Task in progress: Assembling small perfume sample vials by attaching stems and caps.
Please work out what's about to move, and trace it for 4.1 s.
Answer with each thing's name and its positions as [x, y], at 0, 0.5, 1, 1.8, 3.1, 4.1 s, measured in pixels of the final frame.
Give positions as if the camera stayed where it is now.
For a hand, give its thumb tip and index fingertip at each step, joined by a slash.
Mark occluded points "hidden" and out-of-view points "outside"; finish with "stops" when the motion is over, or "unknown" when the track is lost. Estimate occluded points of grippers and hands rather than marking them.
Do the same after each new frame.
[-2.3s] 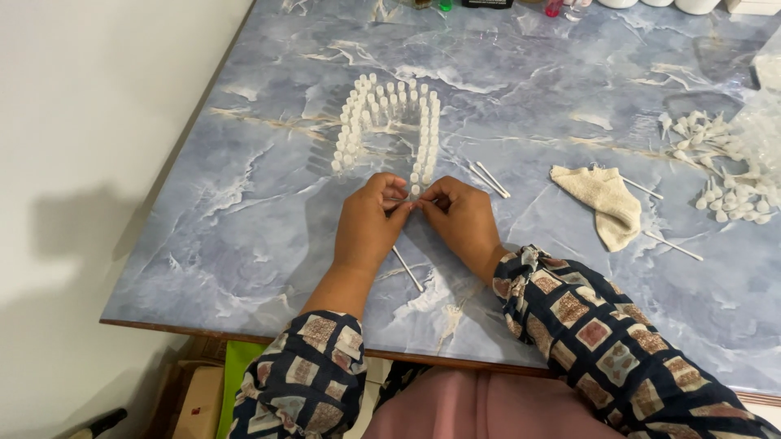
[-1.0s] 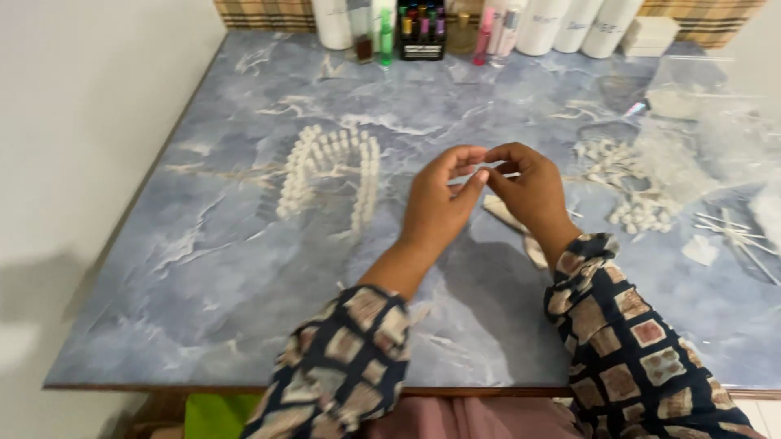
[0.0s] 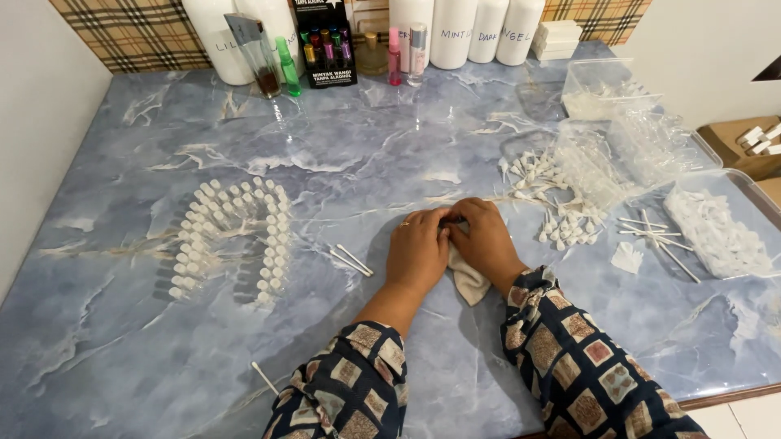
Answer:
small clear vial: hidden hidden hidden hidden [602, 133] [431, 202]
left hand: [446, 233]/[447, 212] [446, 233]/[447, 212] [570, 158]/[569, 129] [607, 153]/[594, 167] [599, 142]/[601, 125] [435, 210]/[427, 188]
right hand: [448, 227]/[449, 219] [447, 228]/[448, 219] [572, 147]/[570, 135] [610, 172]/[607, 169] [604, 154]/[604, 136] [446, 213]/[439, 189]

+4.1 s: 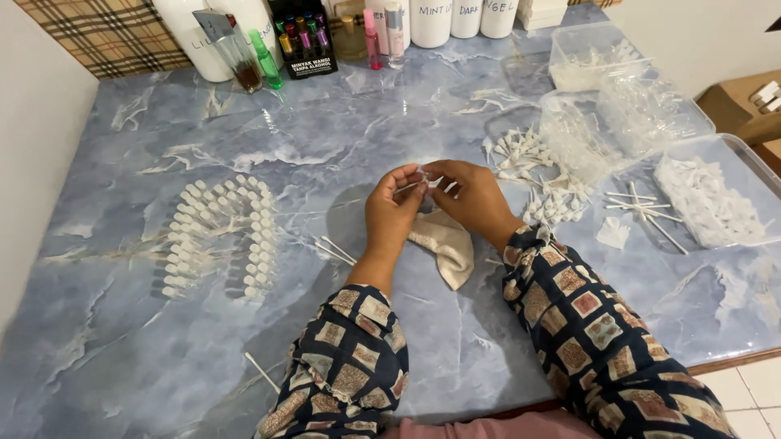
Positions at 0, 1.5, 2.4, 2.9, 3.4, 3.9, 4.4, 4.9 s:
cream wiping cloth: [447, 244] [447, 244] [440, 214] [431, 203] [430, 204] [428, 208] stops
right hand: [434, 190]/[425, 166] [432, 177]/[436, 162] [438, 171]/[445, 168] [433, 170]/[434, 165] [432, 169]/[434, 165] [430, 175]/[430, 161] [429, 174]/[433, 168] [430, 177]/[433, 171]

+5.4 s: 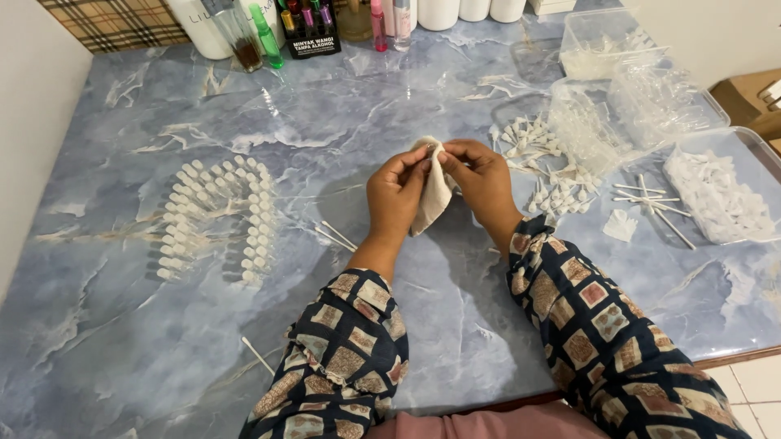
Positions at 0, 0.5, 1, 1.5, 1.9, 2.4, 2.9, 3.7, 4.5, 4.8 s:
right hand: [438, 153]/[443, 146] [433, 156]/[438, 148] [430, 158]/[435, 149] [432, 161]/[436, 145] [426, 169]/[429, 150] [429, 165]/[431, 149] stops

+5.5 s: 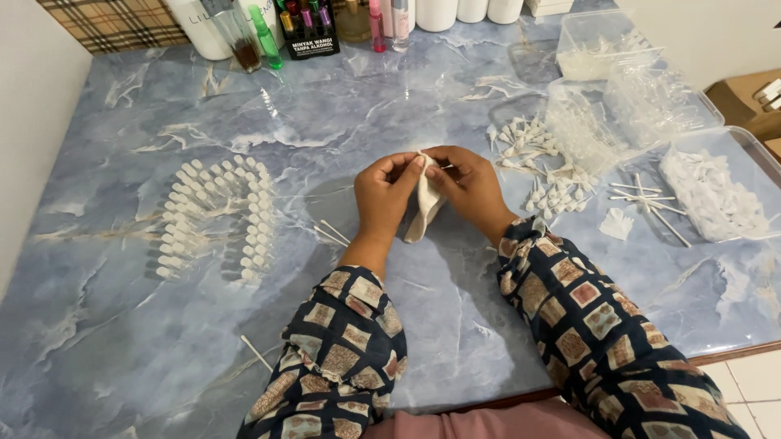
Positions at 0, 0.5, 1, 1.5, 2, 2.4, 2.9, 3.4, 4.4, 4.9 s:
cream wiping cloth: [425, 198] [432, 198] [426, 201] [435, 198] [430, 200] [427, 203] [431, 202] [435, 199] [433, 205] [433, 240]
left hand: [420, 159]/[418, 156] [426, 161]/[418, 152] [421, 157]/[418, 152] [422, 159]/[419, 149] [427, 161]/[423, 152] [422, 159]/[425, 147] [426, 163]/[431, 145] [429, 170]/[433, 155] [430, 163]/[429, 153] [412, 156]/[415, 146]
right hand: [425, 168]/[425, 151] [431, 158]/[425, 155] [428, 163]/[427, 148] [430, 156]/[423, 150] [436, 157]/[430, 153] [429, 163]/[426, 154] [433, 158]/[429, 155] [444, 155]/[440, 154] [429, 165]/[426, 160] [410, 222]/[410, 209]

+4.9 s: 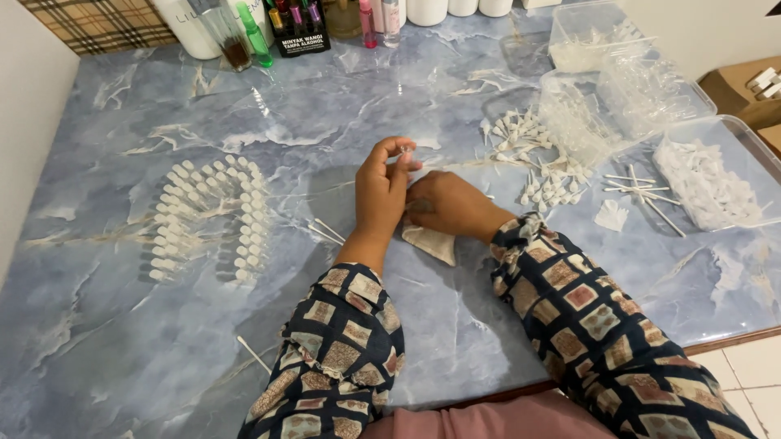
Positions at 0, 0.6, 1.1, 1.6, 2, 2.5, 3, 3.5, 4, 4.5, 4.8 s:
small clear vial: [404, 155] [418, 168] stops
white cotton swab: [486, 195] [466, 191] [448, 173] [438, 169] stops
left hand: [406, 153]/[409, 142] [424, 176]/[431, 153] [421, 175]/[426, 150] [422, 177]/[425, 150] [422, 171]/[421, 146] [422, 169]/[419, 145] [423, 174]/[420, 150] stops
right hand: [406, 219]/[406, 206] [473, 189]/[487, 193] [458, 175]/[471, 180] [442, 168]/[445, 165] [445, 157]/[446, 158] [444, 159]/[447, 158] [444, 161]/[448, 160] [443, 164]/[445, 161] [445, 162]/[446, 160] [444, 161]/[447, 161] [443, 168]/[442, 166]

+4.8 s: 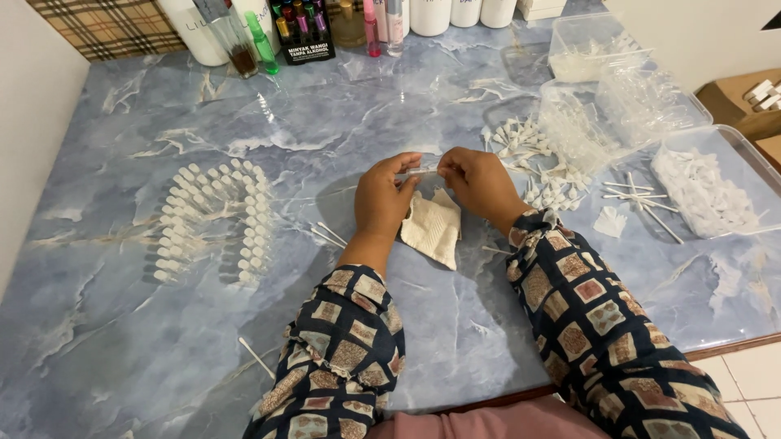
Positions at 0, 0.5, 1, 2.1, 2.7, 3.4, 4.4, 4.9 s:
white cotton swab: [434, 171] [434, 172] [432, 172] [433, 169] [435, 168] [434, 169] [435, 169] [448, 161]
right hand: [442, 172]/[442, 170] [443, 174]/[441, 171] [442, 173]/[440, 170] [442, 171]/[442, 166] [446, 165]/[445, 164] [444, 170]/[444, 165] [445, 169]/[445, 166] [460, 163]/[459, 161]

